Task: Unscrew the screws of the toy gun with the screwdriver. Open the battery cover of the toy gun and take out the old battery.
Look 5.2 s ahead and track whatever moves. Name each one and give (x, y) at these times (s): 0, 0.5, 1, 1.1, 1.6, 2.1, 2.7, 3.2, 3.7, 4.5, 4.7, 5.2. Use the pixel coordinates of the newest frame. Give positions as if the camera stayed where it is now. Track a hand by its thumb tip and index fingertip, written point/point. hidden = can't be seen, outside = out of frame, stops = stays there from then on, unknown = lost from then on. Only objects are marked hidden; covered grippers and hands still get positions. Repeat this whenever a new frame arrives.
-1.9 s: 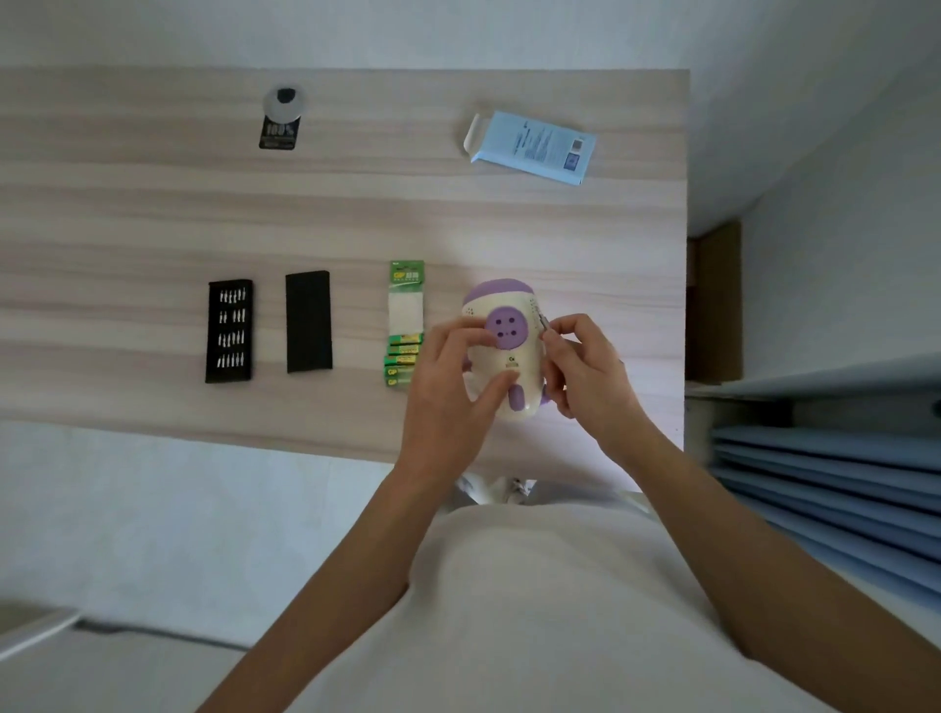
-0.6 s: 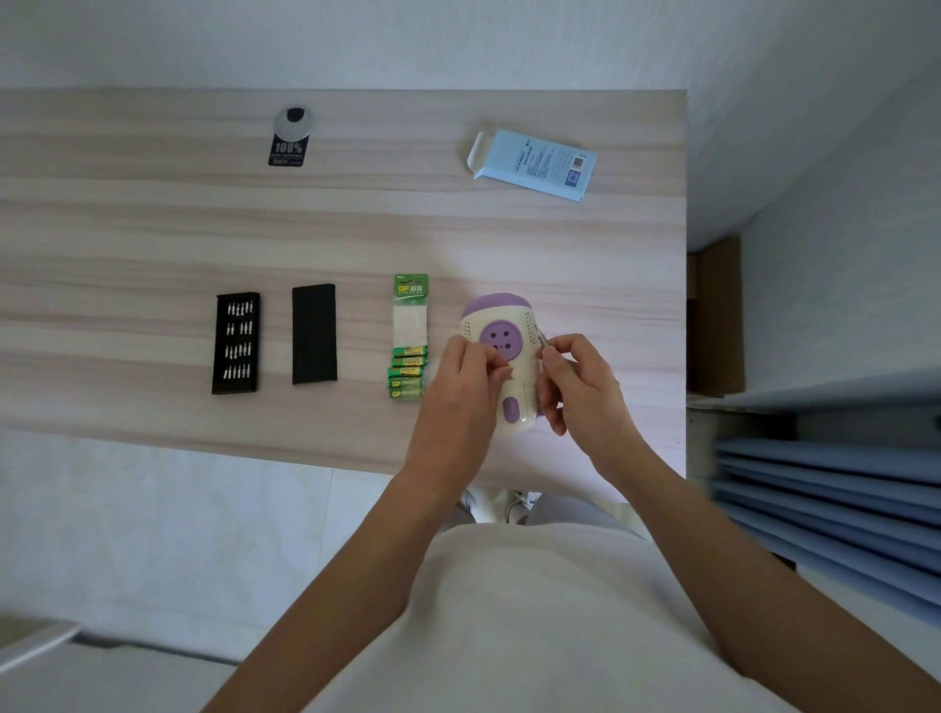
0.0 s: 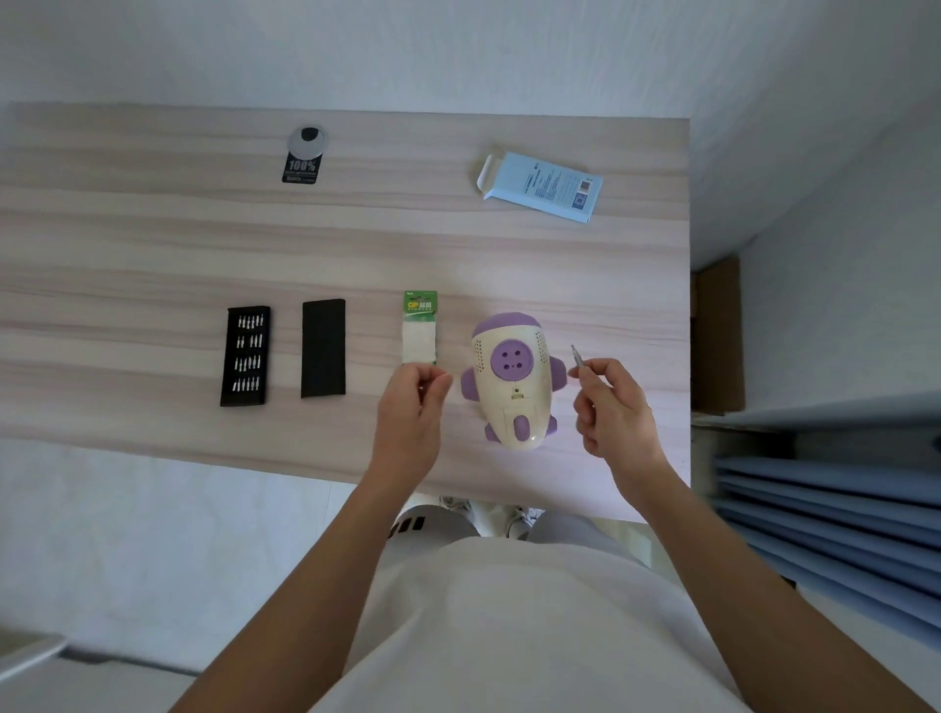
white and purple toy bubble gun: (513, 379) (513, 379) (513, 379) (513, 379) (513, 379) (524, 376) (527, 332) (529, 330) (529, 328) (534, 323) (536, 323) (533, 331)
slim silver screwdriver: (581, 365) (588, 393) (580, 400) (579, 401) (571, 407) stops
small white and purple battery cover: (520, 422) (520, 422) (520, 422) (520, 422) (520, 422) (520, 422) (521, 371) (526, 364) (524, 363) (528, 366) (537, 357) (554, 355)
left hand: (442, 378)/(445, 383) (447, 397)/(446, 395) (446, 399)/(443, 393) (444, 399)/(441, 393) (421, 353)/(419, 360) (531, 440)/(511, 329) (532, 381)/(515, 283) (529, 375)/(516, 273) (527, 374)/(518, 275) (535, 381)/(520, 281) (536, 383)/(524, 283) (537, 393)/(521, 273)
right hand: (584, 376)/(573, 384) (588, 400)/(591, 402) (572, 398)/(581, 411) (571, 397)/(579, 411) (594, 386)/(597, 392) (535, 411)/(523, 399) (529, 357)/(520, 352) (527, 328)/(527, 333) (525, 332)/(525, 339) (512, 351)/(527, 343) (515, 363)/(541, 349) (535, 361)/(549, 331)

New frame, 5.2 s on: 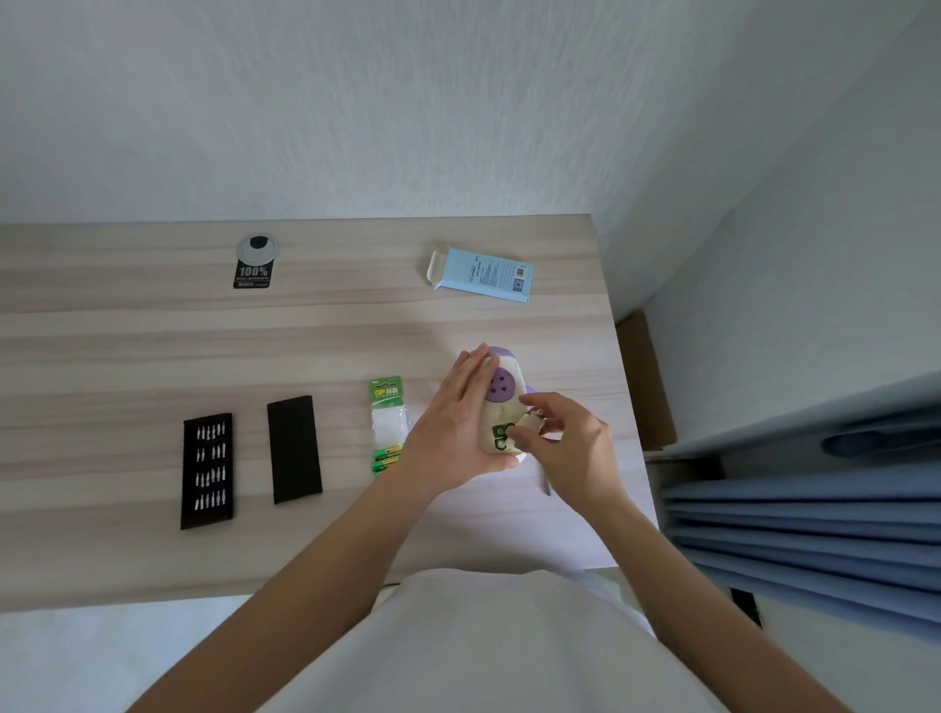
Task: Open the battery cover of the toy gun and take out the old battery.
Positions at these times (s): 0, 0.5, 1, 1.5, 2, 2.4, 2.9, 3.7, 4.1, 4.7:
white and purple toy bubble gun: (503, 404) (496, 403) (499, 400) (494, 401) (492, 397) (494, 345) (510, 258) (517, 219) (507, 221) (509, 211)
small white and purple battery cover: (529, 425) (561, 390) stops
left hand: (520, 461)/(489, 357) (512, 457)/(488, 354) (514, 458)/(491, 352) (514, 448)/(463, 363) (521, 399)/(490, 379) (514, 350)/(495, 338) (528, 252)/(501, 238) (438, 252)/(507, 242) (436, 256)/(504, 244) (457, 259)/(504, 250)
right hand: (514, 433)/(522, 405) (560, 382)/(559, 372) (561, 375)/(560, 370) (542, 410)/(537, 399) (530, 408)/(522, 396) (558, 376)/(542, 384) (562, 304)/(527, 301) (609, 225)/(612, 212) (605, 221)/(609, 209) (611, 208)/(629, 188)

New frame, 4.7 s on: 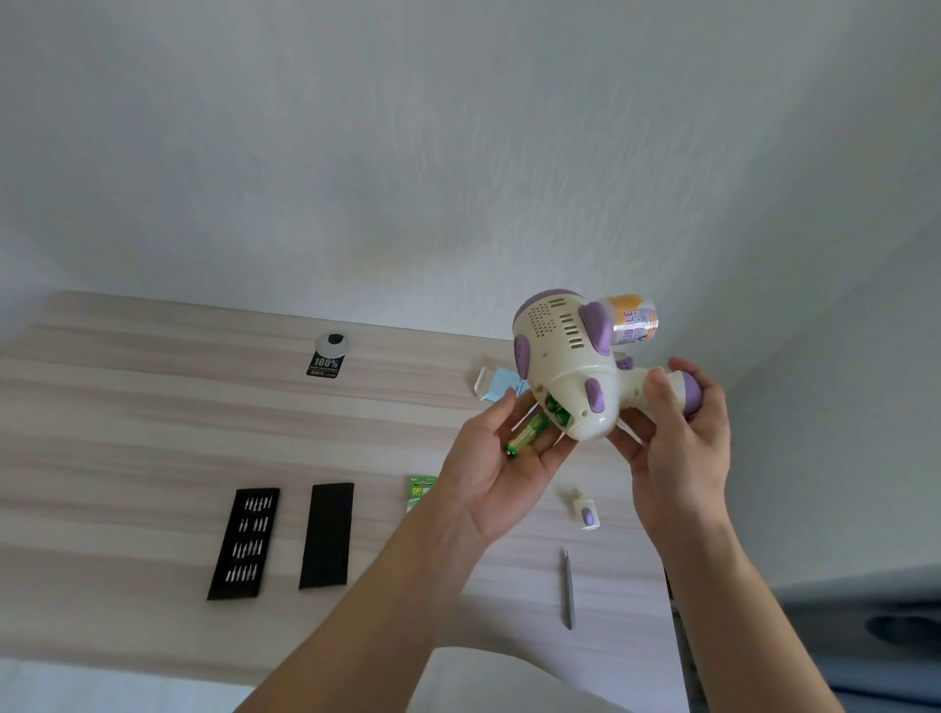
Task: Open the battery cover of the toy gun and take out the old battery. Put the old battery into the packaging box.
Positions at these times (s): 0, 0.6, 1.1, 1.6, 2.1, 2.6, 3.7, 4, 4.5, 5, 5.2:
white and purple toy bubble gun: (570, 365) (549, 373) (551, 373) (563, 365) (572, 358) (516, 464) (500, 469) stops
green and gold AA battery: hidden hidden hidden (516, 421) (511, 420) (411, 497) (415, 498) (436, 497) (457, 519) (479, 543) (489, 541)
green and gold AA battery: hidden hidden hidden (516, 432) (508, 439) (414, 509) (410, 513) (434, 512) (464, 528) (493, 544) (497, 549)
green and gold AA battery: hidden hidden hidden (534, 442) (525, 448) (420, 522) (421, 520) (448, 518) (476, 536) (504, 555) (513, 552)
green and gold AA battery: hidden hidden hidden (504, 445) (498, 453) (404, 523) (400, 526) (423, 527) (456, 540) (490, 553) (504, 558)
left hand: (524, 394)/(561, 392) (516, 397)/(550, 395) (527, 402)/(556, 397) (516, 400)/(554, 401) (508, 402)/(549, 404) (418, 478)/(439, 479) (420, 487)/(440, 484) (444, 487)/(465, 483) (490, 512)/(511, 503) (487, 521)/(508, 507) (497, 519)/(516, 506)
right hand: (653, 374)/(667, 359) (634, 382)/(647, 364) (637, 378)/(652, 360) (650, 375)/(664, 358) (659, 371)/(668, 357) (566, 474)/(573, 467) (542, 488)/(544, 492) (541, 511)/(538, 521) (488, 530)/(490, 567) (517, 547)/(513, 552) (510, 540)/(511, 544)

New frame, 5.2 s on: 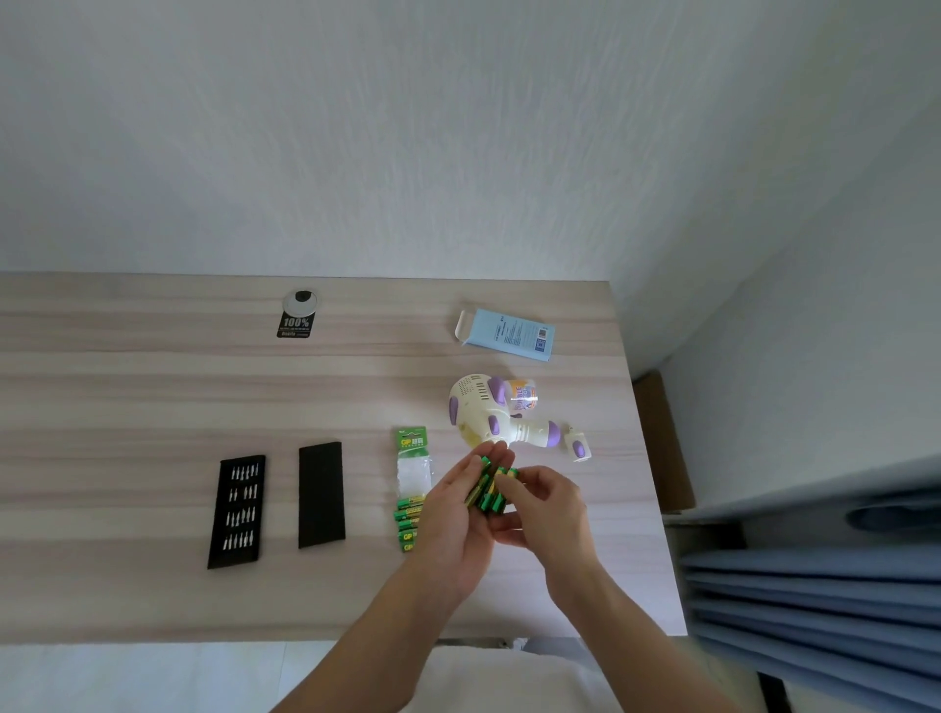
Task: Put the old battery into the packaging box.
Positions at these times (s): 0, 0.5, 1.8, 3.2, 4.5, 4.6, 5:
light blue packaging box: (507, 334) (507, 334) (490, 308) (501, 278) (568, 371) (569, 371) (553, 373)
green and gold AA battery: (478, 485) (481, 484) (396, 418) (435, 287) hidden hidden hidden
green and gold AA battery: (487, 491) (486, 496) (394, 431) hidden (465, 359) (464, 365) (432, 331)
green and gold AA battery: (503, 492) (523, 489) (540, 325) (556, 320) (602, 421) (602, 420) (588, 420)
left hand: (484, 463)/(503, 448) (484, 467)/(506, 448) (398, 399)/(409, 404) (428, 297)/(434, 300) (498, 392)/(514, 342) (473, 421)/(502, 359) (445, 344)/(472, 347)
right hand: (500, 482)/(501, 485) (513, 481)/(507, 512) (526, 333)/(520, 336) (513, 343)/(535, 288) (535, 438)/(583, 372) (535, 437)/(585, 371) (522, 439)/(568, 373)

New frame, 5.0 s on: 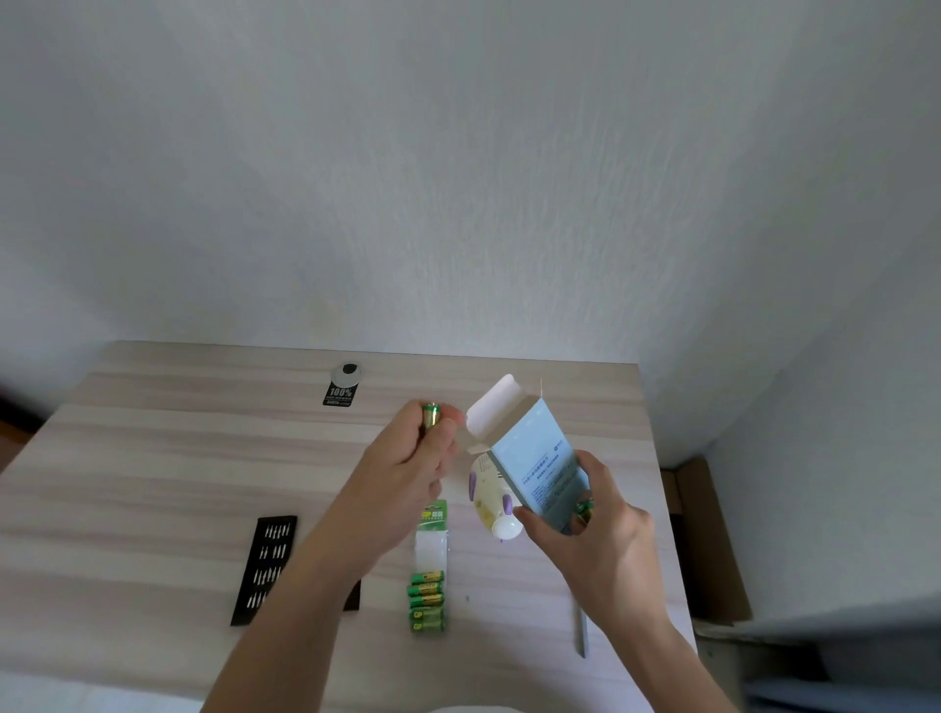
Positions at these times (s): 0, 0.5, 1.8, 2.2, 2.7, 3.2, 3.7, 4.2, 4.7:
light blue packaging box: (538, 462) (535, 449) (487, 431) (477, 441) (503, 457) (502, 457) (505, 463) (517, 479) (502, 475)
green and gold AA battery: (431, 418) (485, 394) hidden hidden hidden hidden hidden hidden hidden
green and gold AA battery: (584, 509) (578, 498) (553, 483) (574, 482) (556, 383) hidden hidden hidden hidden
green and gold AA battery: hidden hidden (563, 487) (595, 497) (607, 400) (601, 401) (597, 403) (556, 397) hidden
left hand: (442, 429)/(466, 433) (486, 395)/(487, 380) (507, 459)/(514, 444) (488, 470)/(486, 452) (507, 491)/(510, 473) (507, 489)/(511, 468) (507, 495)/(510, 475) (516, 512)/(519, 491) (504, 503)/(507, 484)
right hand: (518, 523)/(567, 460) (512, 508)/(565, 450) (498, 490)/(524, 435) (565, 475)/(545, 462) (569, 385)/(553, 382) (505, 379)/(492, 379) (602, 406)/(570, 371) (554, 407)/(552, 391) (517, 412)/(508, 410)

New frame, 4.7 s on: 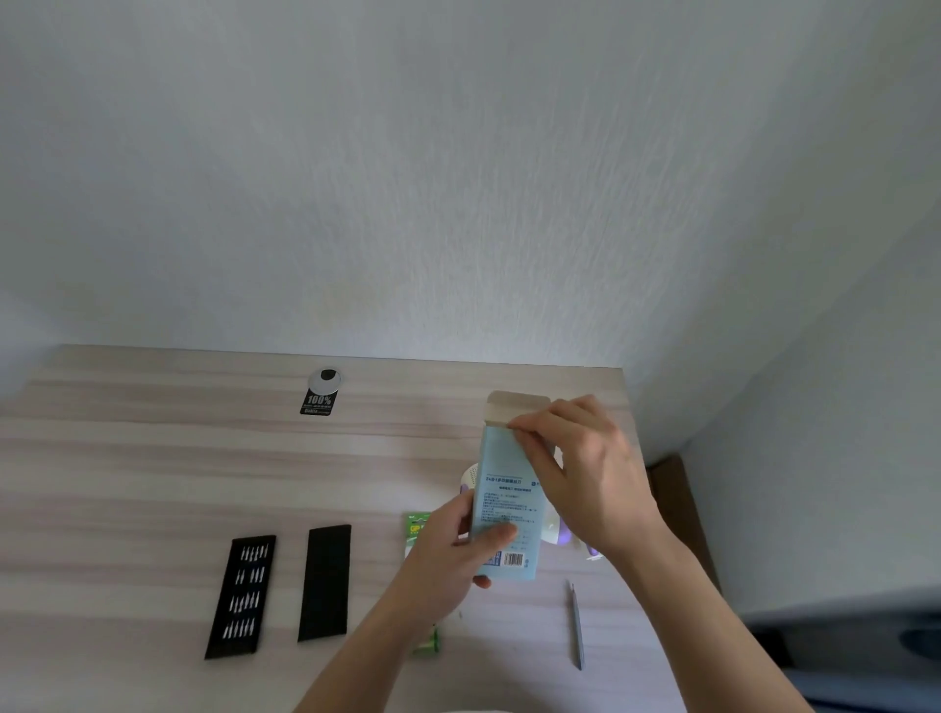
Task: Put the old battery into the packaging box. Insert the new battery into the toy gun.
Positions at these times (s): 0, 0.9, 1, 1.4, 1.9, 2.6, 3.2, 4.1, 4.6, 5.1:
white and purple toy bubble gun: (470, 482) (470, 482) (470, 482) (470, 482) (470, 482) (470, 482) (484, 498) (531, 583) (534, 600) (530, 599)
light blue packaging box: (509, 497) (459, 415) (450, 412) (433, 415) (446, 411) (432, 412) stops
left hand: (509, 525)/(511, 504) (466, 462)/(437, 416) (452, 453)/(426, 409) (417, 447)/(407, 408) (421, 432)/(421, 399) (453, 504)/(447, 479) (459, 512)/(465, 489) (493, 576)/(502, 570) (493, 590)/(504, 584) (414, 603)/(423, 601)
right hand: (525, 431)/(515, 429) (487, 395)/(496, 379) (502, 388)/(504, 378) (545, 446)/(543, 429) (543, 474)/(545, 442) (529, 471)/(532, 467) (509, 471)/(516, 490) (568, 581)/(559, 603) (571, 596)/(560, 619) (609, 603)/(607, 617)

